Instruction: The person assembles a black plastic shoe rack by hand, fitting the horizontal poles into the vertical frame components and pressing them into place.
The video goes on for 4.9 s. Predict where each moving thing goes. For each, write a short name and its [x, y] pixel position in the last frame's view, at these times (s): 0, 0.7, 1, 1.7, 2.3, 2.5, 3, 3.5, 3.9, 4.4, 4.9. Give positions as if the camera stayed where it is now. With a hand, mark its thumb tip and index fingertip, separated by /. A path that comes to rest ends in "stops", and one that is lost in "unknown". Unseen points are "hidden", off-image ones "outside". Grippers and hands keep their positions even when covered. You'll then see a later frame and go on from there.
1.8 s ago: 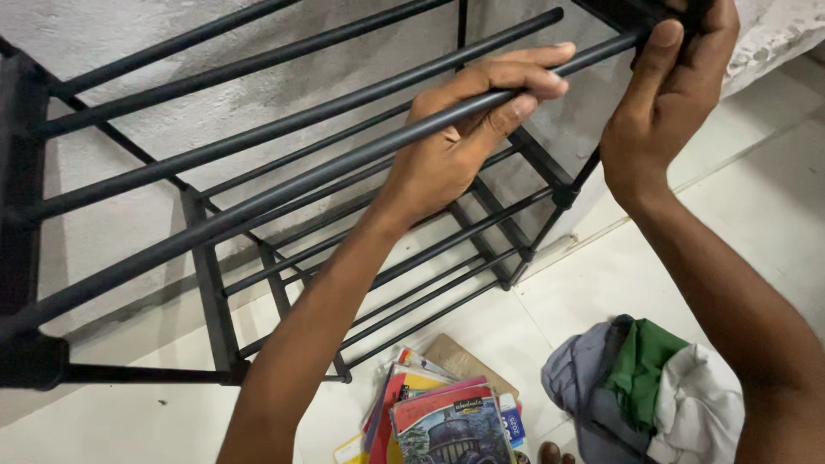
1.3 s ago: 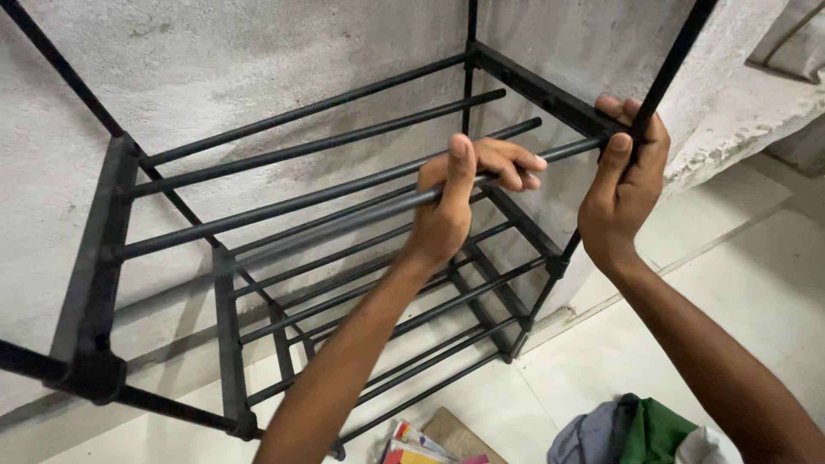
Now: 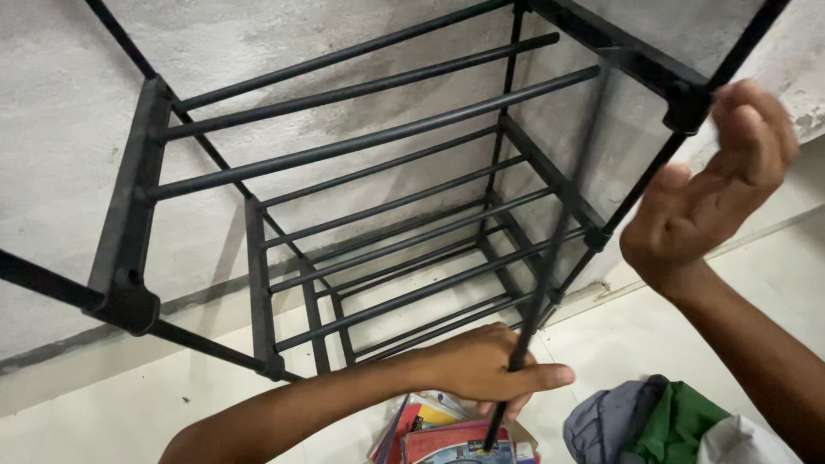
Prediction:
black rack pole: [552, 258] [555, 336] [543, 341] [460, 368] stops
black shoe rack frame: [406, 226] [406, 226] [406, 226] [406, 226] [417, 215] [416, 219] [417, 214] [417, 214] [427, 211] [397, 233] [409, 220]
left hand: [564, 376]/[502, 413] [558, 381]/[524, 398] [534, 388]/[508, 397] outside [171, 74]/[188, 98] [175, 75]/[194, 90] [166, 84]/[187, 87] [168, 82]/[193, 92] [178, 84]/[203, 99] [139, 75]/[189, 114] [135, 86]/[198, 114]
right hand: [682, 167]/[746, 105] [603, 220]/[552, 221] [568, 250]/[565, 241] [405, 230]/[402, 222] [222, 90]/[213, 104] [226, 78]/[214, 95] [237, 66]/[226, 82] [223, 63]/[220, 82] [230, 88]/[231, 104] [440, 160]/[436, 158] [529, 83]/[522, 75]

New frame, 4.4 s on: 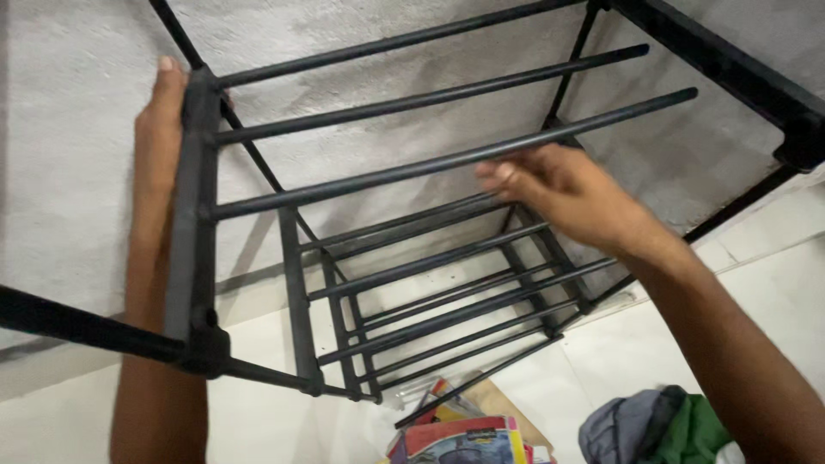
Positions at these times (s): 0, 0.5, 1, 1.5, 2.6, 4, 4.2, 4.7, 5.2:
black rack pole: [458, 157] [458, 157] [458, 157] [458, 157] [451, 157] [460, 162] [472, 162] [493, 113] [483, 102]
black shoe rack frame: [432, 245] [444, 231] [439, 229] [437, 231] [444, 231] [443, 228] [440, 228] [445, 221] [460, 209]
left hand: [165, 69]/[217, 112] [161, 82]/[228, 114] [152, 92]/[215, 101] [159, 95]/[207, 104] [136, 106]/[195, 90] [185, 120]/[207, 110] [188, 119]/[195, 92] [199, 110]/[205, 85] [213, 102]/[210, 79]
right hand: [498, 179]/[487, 172] [599, 96]/[587, 84] [623, 56]/[605, 57] [607, 56]/[586, 57] [656, 75]/[633, 66] [715, 90]/[677, 92] [725, 96]/[686, 97] [741, 6]/[703, 17] [674, 23]/[650, 20]

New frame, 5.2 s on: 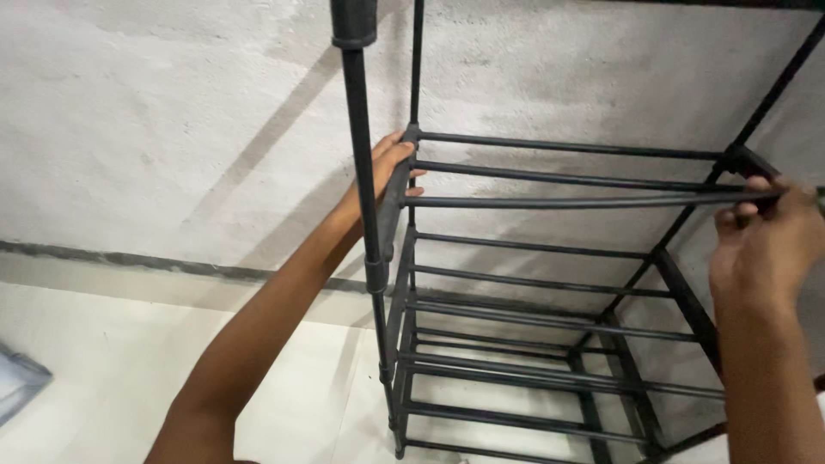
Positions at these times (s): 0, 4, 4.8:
black rack pole: [606, 202] hidden outside
black shoe rack frame: [548, 296] [554, 289] [562, 274]
left hand: [409, 145]/[408, 133] [413, 43]/outside [407, 82]/outside
right hand: [801, 200]/[776, 191] outside outside

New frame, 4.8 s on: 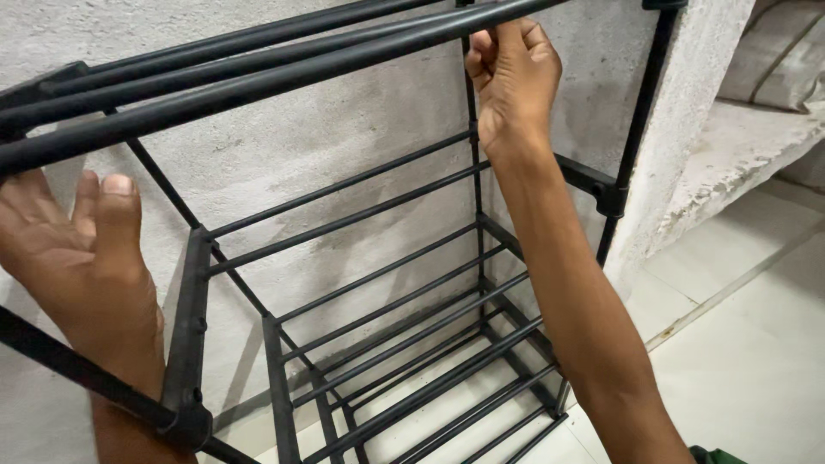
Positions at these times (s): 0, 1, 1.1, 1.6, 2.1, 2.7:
black rack pole: [271, 59] [247, 61] [237, 68] [251, 54] [206, 57] hidden
black shoe rack frame: [393, 303] [470, 278] stops
left hand: [133, 218]/[15, 169] [488, 236]/[452, 185] [473, 147]/[431, 125] [508, 22]/[498, 53] [489, 14]/[478, 73] [499, 6]/[491, 68]
right hand: [502, 4]/[496, 25] [480, 29]/[476, 43] [483, 32]/[475, 45] [507, 29]/[482, 60] [553, 7]/[556, 14] [549, 6]/[557, 34]

